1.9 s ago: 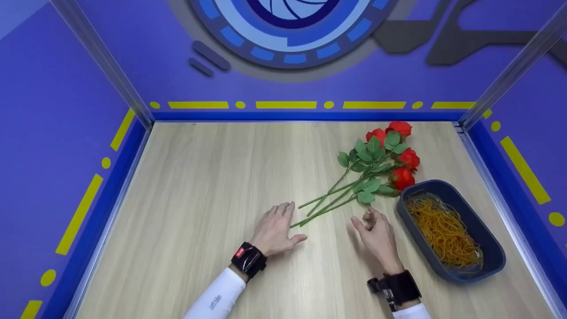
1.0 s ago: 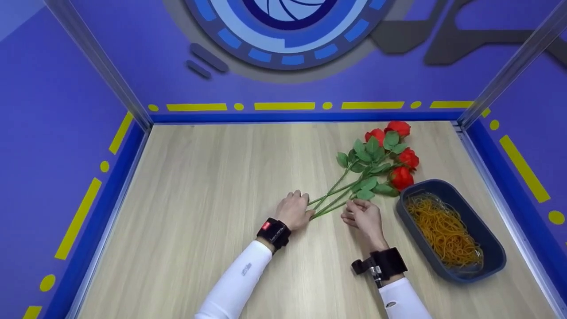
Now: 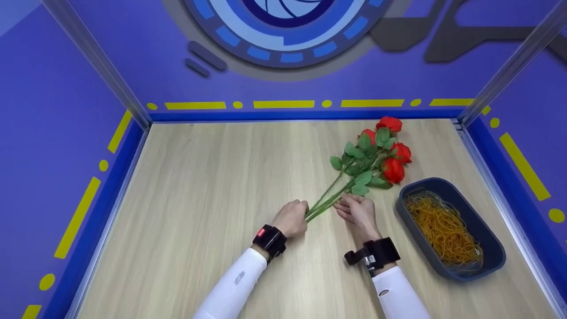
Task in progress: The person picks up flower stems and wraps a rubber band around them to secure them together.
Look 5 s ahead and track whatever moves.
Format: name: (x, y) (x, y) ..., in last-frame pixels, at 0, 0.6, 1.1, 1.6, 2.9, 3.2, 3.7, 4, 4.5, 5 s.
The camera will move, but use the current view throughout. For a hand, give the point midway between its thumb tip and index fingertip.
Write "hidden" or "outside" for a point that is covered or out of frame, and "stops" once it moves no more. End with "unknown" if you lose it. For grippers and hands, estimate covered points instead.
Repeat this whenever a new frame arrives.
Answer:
bunch of red roses: (358, 173) (356, 172) (353, 170) (351, 170) (359, 172) (355, 172) (344, 171) (334, 172) (326, 167) (291, 154)
left hand: (308, 219) (315, 221) (313, 221) (314, 219) (326, 239) (328, 240) (335, 233) (335, 235) (329, 234) (317, 219)
right hand: (346, 198) (346, 197) (342, 197) (340, 196) (346, 182) (346, 184) (337, 188) (330, 190) (325, 186) (354, 189)

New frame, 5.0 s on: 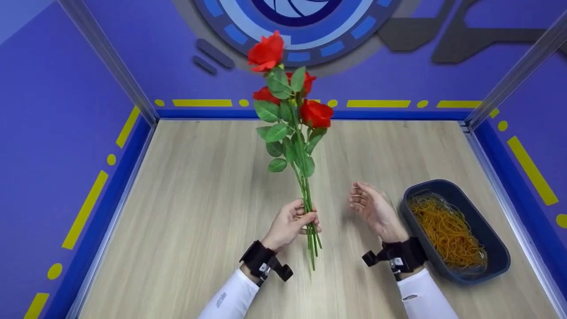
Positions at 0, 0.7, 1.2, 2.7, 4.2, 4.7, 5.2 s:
bunch of red roses: (296, 152) (242, 150) (236, 158) (233, 184) (229, 198) stops
left hand: (320, 217) (303, 196) (305, 200) (274, 187) (259, 199) stops
right hand: (357, 188) (336, 215) (325, 217) (334, 226) (405, 216) (432, 214) (430, 214)

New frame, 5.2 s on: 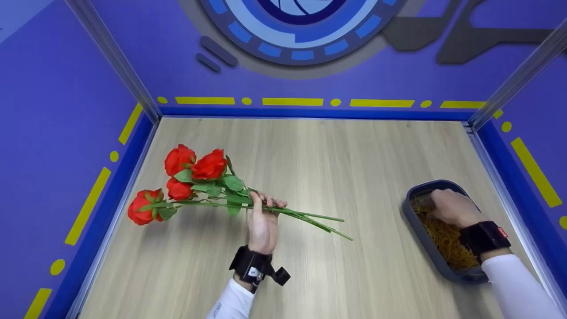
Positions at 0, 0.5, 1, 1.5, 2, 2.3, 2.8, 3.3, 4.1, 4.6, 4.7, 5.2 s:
bunch of red roses: (232, 197) (232, 196) (232, 193) (232, 191) (234, 192) (234, 191) (238, 194) (245, 194) (252, 196) (249, 196) (248, 195) (244, 198)
yellow rubber band: hidden (440, 196) (423, 195) (380, 208) (357, 219) (350, 218) (344, 217) (325, 219) (316, 213) (319, 210) stops
left hand: (261, 198) (262, 197) (260, 195) (262, 193) (263, 194) (263, 193) (267, 194) (273, 197) (281, 201) (276, 204) (275, 205) (271, 208)
right hand: (432, 215) (445, 195) (428, 190) (388, 202) (361, 209) (354, 209) (343, 210) (325, 210) (315, 202) (326, 198) (327, 198) (330, 185)

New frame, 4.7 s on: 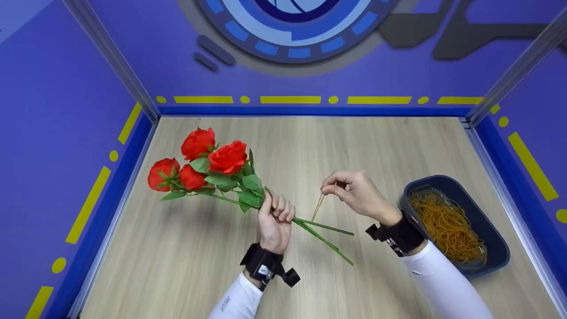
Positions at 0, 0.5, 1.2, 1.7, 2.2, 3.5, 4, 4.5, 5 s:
bunch of red roses: (246, 192) (243, 195) (228, 189) (231, 182) (230, 181) (239, 188) (243, 189) stops
yellow rubber band: (317, 206) (317, 203) (317, 196) (310, 208) (302, 214) (304, 219) (307, 217) (317, 206) (319, 204)
left hand: (273, 202) (269, 205) (255, 196) (258, 189) (257, 186) (268, 193) (271, 196) stops
right hand: (325, 194) (328, 181) (333, 179) (316, 203) (300, 228) (310, 223) (311, 217) (327, 189) (331, 179)

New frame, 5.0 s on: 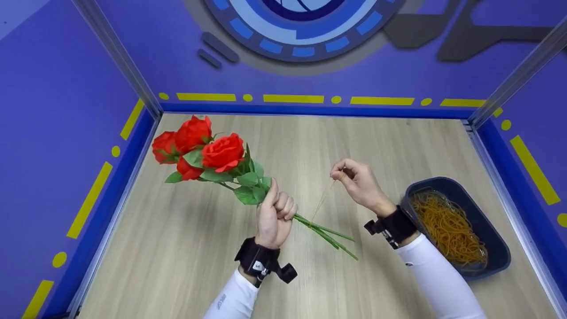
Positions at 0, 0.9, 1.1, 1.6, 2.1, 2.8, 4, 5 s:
bunch of red roses: (248, 186) (248, 179) (245, 180) (241, 182) (242, 183) (246, 182) (259, 181) (227, 184)
yellow rubber band: (321, 203) (315, 211) (316, 210) (306, 213) (310, 213) (316, 212) (322, 222) (314, 210)
left hand: (275, 195) (273, 187) (271, 185) (269, 185) (270, 187) (275, 190) (281, 193) (252, 186)
right hand: (334, 179) (322, 212) (318, 219) (308, 231) (317, 227) (328, 214) (329, 207) (331, 224)

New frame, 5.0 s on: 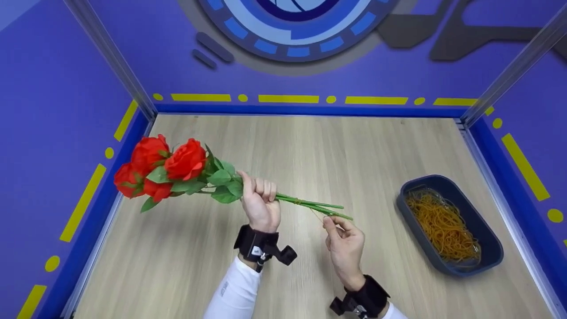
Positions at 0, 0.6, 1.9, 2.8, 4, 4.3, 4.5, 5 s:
bunch of red roses: (223, 184) (224, 185) (232, 187) (249, 187) (282, 158) (279, 156) (280, 160) (288, 178)
yellow rubber band: (310, 209) (311, 207) (311, 213) (314, 222) (313, 206) (300, 212) (291, 214) (284, 229)
left hand: (249, 187) (251, 188) (259, 193) (278, 196) (306, 189) (295, 187) (290, 190) (290, 205)
right hand: (328, 223) (339, 218) (337, 209) (322, 229) (321, 218) (331, 214) (341, 208) (350, 210)

